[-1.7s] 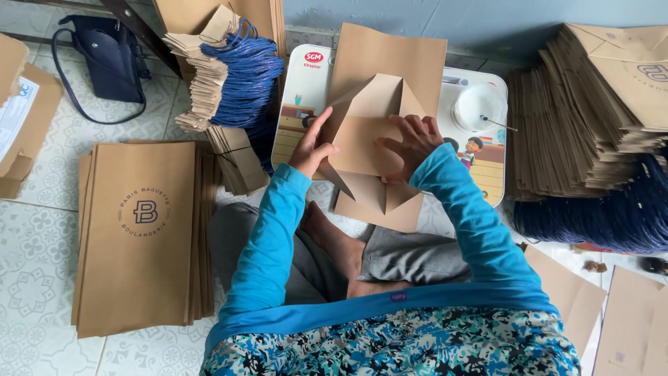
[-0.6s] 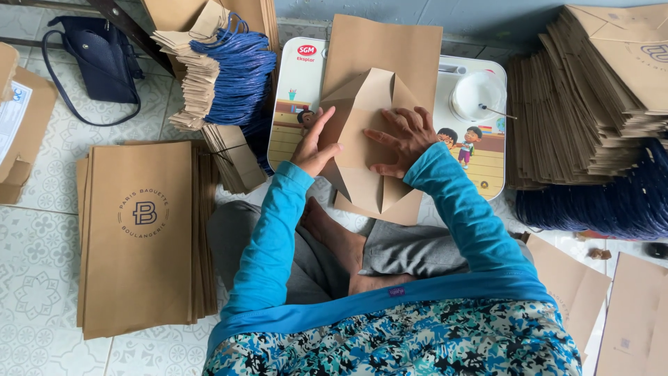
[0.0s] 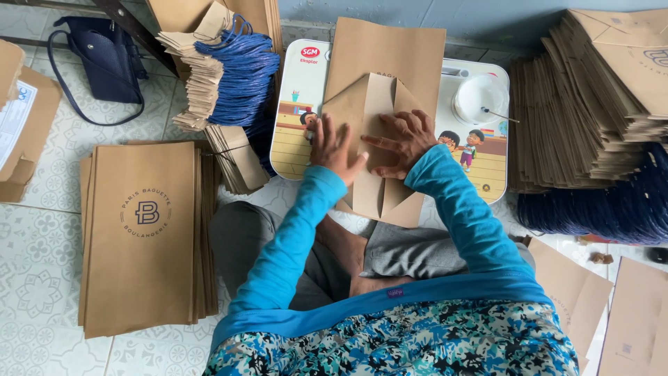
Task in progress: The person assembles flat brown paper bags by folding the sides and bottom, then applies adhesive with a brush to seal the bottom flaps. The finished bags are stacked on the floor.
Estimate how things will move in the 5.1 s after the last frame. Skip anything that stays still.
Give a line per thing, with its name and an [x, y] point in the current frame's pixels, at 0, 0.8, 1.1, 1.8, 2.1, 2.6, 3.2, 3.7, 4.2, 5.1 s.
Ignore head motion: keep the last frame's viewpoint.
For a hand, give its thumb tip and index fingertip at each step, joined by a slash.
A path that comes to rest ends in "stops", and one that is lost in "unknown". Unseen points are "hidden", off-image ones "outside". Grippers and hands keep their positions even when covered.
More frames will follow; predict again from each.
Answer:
thin glue brush: [501, 116] [501, 116] [501, 116] [501, 116] [501, 116] [501, 116] [482, 114] [483, 106] [359, 127] [389, 138]
rectangular brown cardboard insert: [369, 144] [391, 143] [388, 143] [392, 146] [383, 146] [373, 147] stops
left hand: [365, 155]/[348, 125] [378, 162]/[373, 132] [374, 164]/[382, 137] [370, 170]/[392, 155] [374, 168]/[388, 151] [355, 149]/[354, 123] [355, 140]/[350, 108] [345, 130]/[347, 106] [341, 129]/[344, 105] [341, 133]/[345, 111]
right hand: [373, 173]/[364, 137] [433, 140]/[435, 131] [410, 127]/[404, 117] [451, 149]/[466, 103] [438, 138]/[435, 121] [439, 142]/[441, 116] [488, 114]/[488, 113] [498, 113]/[499, 113] [367, 126]/[367, 125] [393, 137]/[395, 136]

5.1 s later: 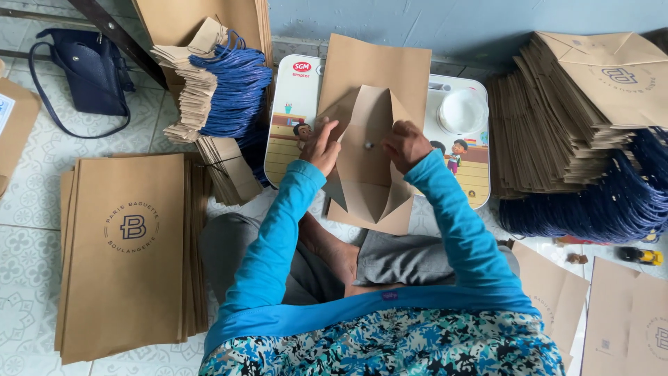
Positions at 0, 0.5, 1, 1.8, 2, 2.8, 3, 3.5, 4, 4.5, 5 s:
brown paper bag with folded bottom: [372, 125] [371, 125] [371, 122] [372, 126] [373, 125] [368, 128] [368, 127] [368, 125] [370, 121] [369, 118] [373, 109]
thin glue brush: [382, 145] [373, 151] [376, 146] [381, 139] [415, 126] [466, 112] [475, 111] [470, 117] [457, 106] [355, 103] [344, 114]
left hand: [335, 142]/[338, 120] [345, 143]/[342, 127] [344, 152]/[342, 131] [358, 153]/[343, 133] [350, 148]/[340, 132] [379, 172]/[346, 131] [379, 172]/[347, 131] [379, 172]/[347, 130] [382, 172]/[346, 130] [375, 170]/[349, 134] [378, 169]/[351, 135]
right hand: [385, 145]/[386, 144] [376, 149]/[380, 147] [383, 144]/[387, 144] [375, 140]/[380, 138] [431, 111]/[429, 121] [481, 102]/[484, 105] [480, 110]/[484, 106] [479, 114]/[483, 115] [474, 108]/[481, 110] [367, 103]/[366, 100] [352, 118]/[354, 117]

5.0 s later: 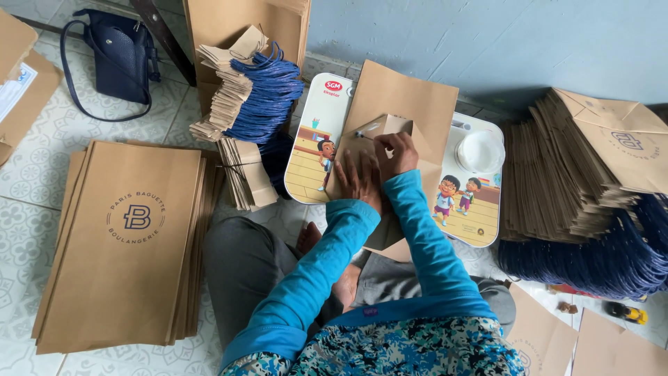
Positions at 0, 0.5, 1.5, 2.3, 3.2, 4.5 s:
brown paper bag with folded bottom: [397, 136] [395, 139] [390, 148] [392, 151] [391, 152] [387, 147]
thin glue brush: [372, 138] [380, 129] [404, 123] [428, 130] [429, 151] [483, 160]
left hand: [393, 194]/[371, 158] [387, 190]/[370, 157] [400, 201]/[369, 158] [399, 201]/[370, 156] [399, 199]/[370, 156] [377, 162]/[360, 154]
right hand: [375, 142]/[377, 141] [382, 134]/[383, 134] [410, 123]/[407, 122] [437, 133]/[435, 131] [436, 156]/[435, 155] [491, 162]/[492, 162]

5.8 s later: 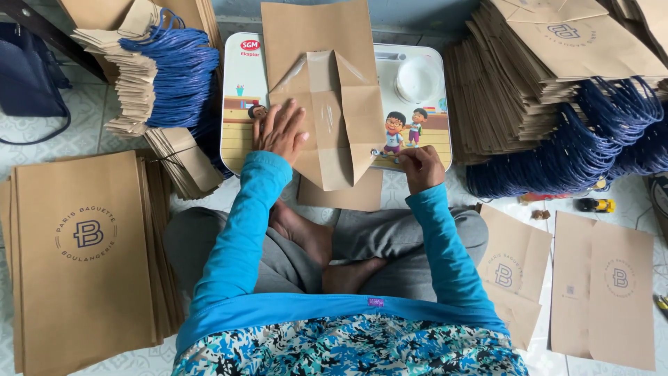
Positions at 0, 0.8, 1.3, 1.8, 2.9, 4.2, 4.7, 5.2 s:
thin glue brush: [388, 155] [370, 176] [373, 174] [356, 178] [337, 198] [310, 158] [313, 154] [336, 177]
right hand: [402, 155]/[401, 153] [382, 174]/[378, 173] [385, 174]/[383, 174] [367, 177]/[365, 175] [349, 206]/[344, 205] [315, 149]/[320, 148] [316, 145]/[322, 146] [343, 166]/[347, 168]

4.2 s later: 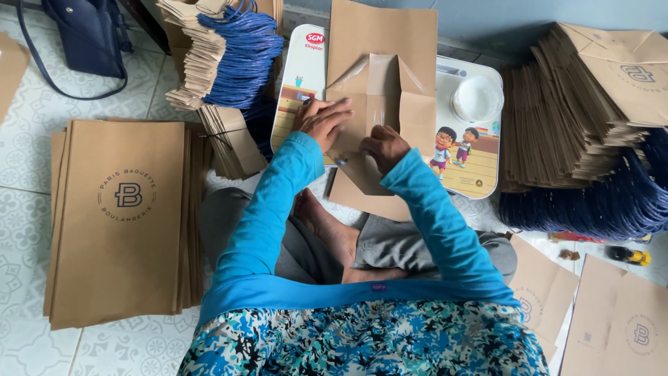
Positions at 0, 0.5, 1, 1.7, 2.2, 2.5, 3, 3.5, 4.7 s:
thin glue brush: [354, 157] [358, 154] [377, 180] [491, 105] [497, 106] stops
left hand: [344, 124]/[350, 117] [344, 124]/[350, 118] [343, 127]/[349, 119] [344, 108]/[350, 94] [342, 87]/[336, 69] [339, 98]/[342, 77] [340, 103]/[349, 93] [340, 116]/[346, 112] [355, 119]/[358, 99]
right hand: [360, 149]/[364, 149] [362, 145]/[368, 147] [386, 170]/[388, 174] [495, 97]/[503, 94] [411, 96]/[416, 61] [415, 99]/[417, 78] [420, 111]/[411, 93] [425, 117]/[409, 109] [423, 119]/[428, 104]

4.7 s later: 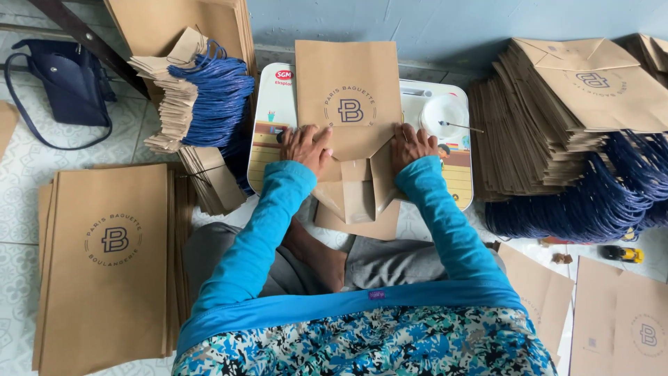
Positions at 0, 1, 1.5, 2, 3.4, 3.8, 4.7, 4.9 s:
left hand: [329, 151]/[330, 131] [331, 149]/[331, 129] [332, 150]/[331, 131] [334, 150]/[326, 121] [318, 153]/[327, 127] [318, 152]/[327, 134] [315, 180]/[324, 156] [315, 178]/[325, 157]
right hand: [395, 144]/[398, 129] [396, 143]/[395, 127] [396, 159]/[390, 133] [392, 135]/[388, 117] [386, 139]/[386, 138] [392, 153]/[386, 138] [374, 171]/[359, 160] [370, 174]/[355, 166]

